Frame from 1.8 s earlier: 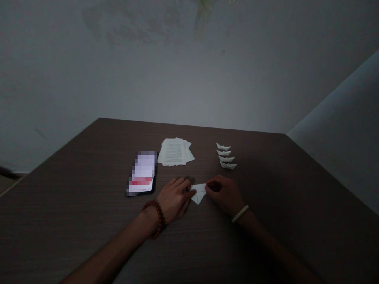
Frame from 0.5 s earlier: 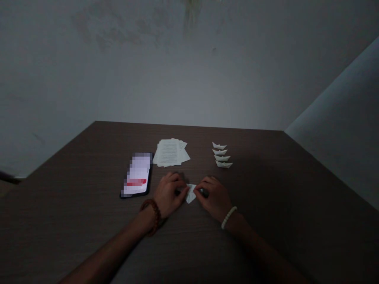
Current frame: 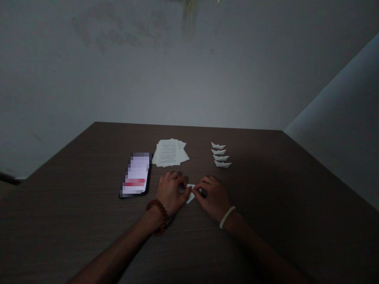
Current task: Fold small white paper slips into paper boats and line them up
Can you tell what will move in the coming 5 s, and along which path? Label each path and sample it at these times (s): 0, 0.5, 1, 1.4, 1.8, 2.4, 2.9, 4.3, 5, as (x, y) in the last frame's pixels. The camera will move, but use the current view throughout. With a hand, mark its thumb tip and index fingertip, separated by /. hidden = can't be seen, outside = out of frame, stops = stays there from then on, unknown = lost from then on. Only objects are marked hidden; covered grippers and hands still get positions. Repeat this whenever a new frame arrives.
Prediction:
partly folded white paper slip: (190, 192) (188, 192) (187, 191) (186, 191) (187, 192) (191, 192) (191, 193) (189, 192) (190, 185)
left hand: (189, 187)/(186, 189) (182, 187)/(180, 189) (174, 186)/(176, 187) (179, 186)/(178, 186) (178, 187)/(178, 187) (184, 192)/(182, 191) (184, 193)/(182, 192) (184, 192)/(186, 194) (179, 185)/(182, 186)
right hand: (194, 190)/(195, 192) (194, 190)/(195, 192) (194, 190)/(195, 192) (195, 193)/(186, 192) (198, 194)/(184, 190) (206, 193)/(199, 193) (197, 195)/(197, 190) (193, 192)/(192, 192) (203, 186)/(201, 187)

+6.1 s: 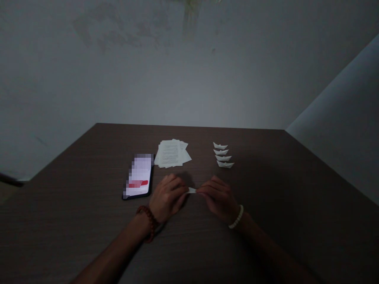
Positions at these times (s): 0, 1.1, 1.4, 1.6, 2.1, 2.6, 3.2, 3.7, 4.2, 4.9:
left hand: (186, 192)/(189, 194) (185, 193)/(182, 198) (189, 196)/(187, 201) (190, 195)/(187, 200) (191, 194)/(187, 198) (190, 192)/(186, 196) stops
right hand: (203, 192)/(198, 194) (203, 194)/(202, 195) (201, 195)/(203, 196) (201, 194)/(203, 196) (201, 193)/(203, 194) (199, 193)/(203, 194) (199, 193)/(203, 195) (200, 192)/(203, 193) (202, 201)/(194, 201) (207, 199)/(200, 200)

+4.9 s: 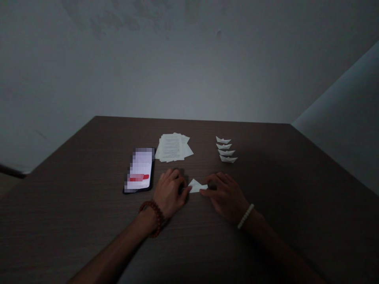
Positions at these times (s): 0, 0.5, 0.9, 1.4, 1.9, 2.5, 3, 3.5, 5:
left hand: (190, 187)/(185, 190) (190, 187)/(185, 190) (190, 186)/(185, 188) (191, 187)/(186, 188) (191, 187)/(186, 188) (188, 182)/(184, 178) (189, 194)/(196, 191) (192, 185)/(188, 182) (184, 193)/(193, 189)
right hand: (208, 194)/(201, 195) (206, 189)/(204, 186) (205, 189)/(204, 188) (210, 196)/(197, 195) (222, 198)/(212, 197) (215, 205)/(200, 195) (211, 203)/(198, 193) stops

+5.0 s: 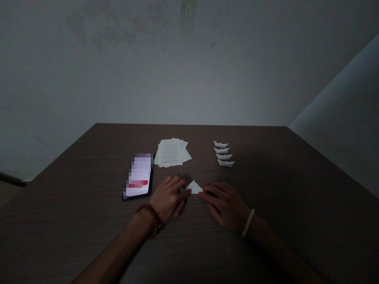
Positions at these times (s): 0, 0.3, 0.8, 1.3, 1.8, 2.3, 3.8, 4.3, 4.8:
left hand: (183, 199)/(192, 194) (183, 200)/(191, 195) (181, 200)/(182, 201) (187, 194)/(184, 197) (187, 193)/(187, 191) (187, 192)/(188, 190) (185, 191)/(187, 193) (186, 190)/(188, 191) (183, 188)/(187, 188)
right hand: (209, 205)/(198, 196) (210, 207)/(195, 195) (216, 202)/(207, 196) (197, 193)/(196, 181) (196, 193)/(195, 181) (199, 191)/(200, 185) (197, 195)/(193, 197) (200, 197)/(191, 198) (200, 197)/(189, 197)

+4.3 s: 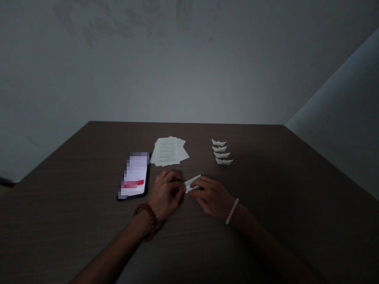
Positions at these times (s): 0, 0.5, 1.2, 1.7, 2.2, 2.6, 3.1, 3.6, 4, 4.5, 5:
left hand: (183, 189)/(185, 190) (181, 187)/(184, 187) (179, 198)/(187, 197) (180, 196)/(183, 199) (180, 194)/(180, 197) (179, 194)/(179, 198) (181, 196)/(180, 199) (181, 195)/(182, 196) (177, 190)/(176, 194) (178, 191)/(180, 192) (183, 200)/(191, 194)
right hand: (197, 196)/(189, 198) (198, 196)/(186, 196) (199, 194)/(188, 193) (199, 193)/(189, 193) (199, 195)/(187, 191) (199, 196)/(186, 189) (201, 195)/(190, 193) (201, 195)/(190, 193) (200, 198)/(187, 190) (199, 195)/(186, 186) (207, 182)/(201, 176)

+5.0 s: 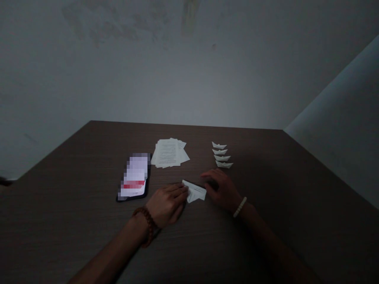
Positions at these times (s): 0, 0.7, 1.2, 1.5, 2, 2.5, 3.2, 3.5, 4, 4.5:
left hand: (183, 202)/(191, 196) (188, 201)/(191, 195) (184, 198)/(188, 193) (185, 197)/(188, 193) (188, 201)/(189, 199) (188, 206)/(193, 199) (189, 207)/(198, 200) (190, 207)/(199, 199) stops
right hand: (207, 185)/(201, 178) (202, 188)/(200, 187) (202, 199)/(197, 194) (201, 196)/(197, 195) (201, 194)/(199, 197) (201, 194)/(200, 195) (200, 191)/(199, 191) (200, 190)/(199, 188) (203, 190)/(203, 190) (200, 191)/(201, 191)

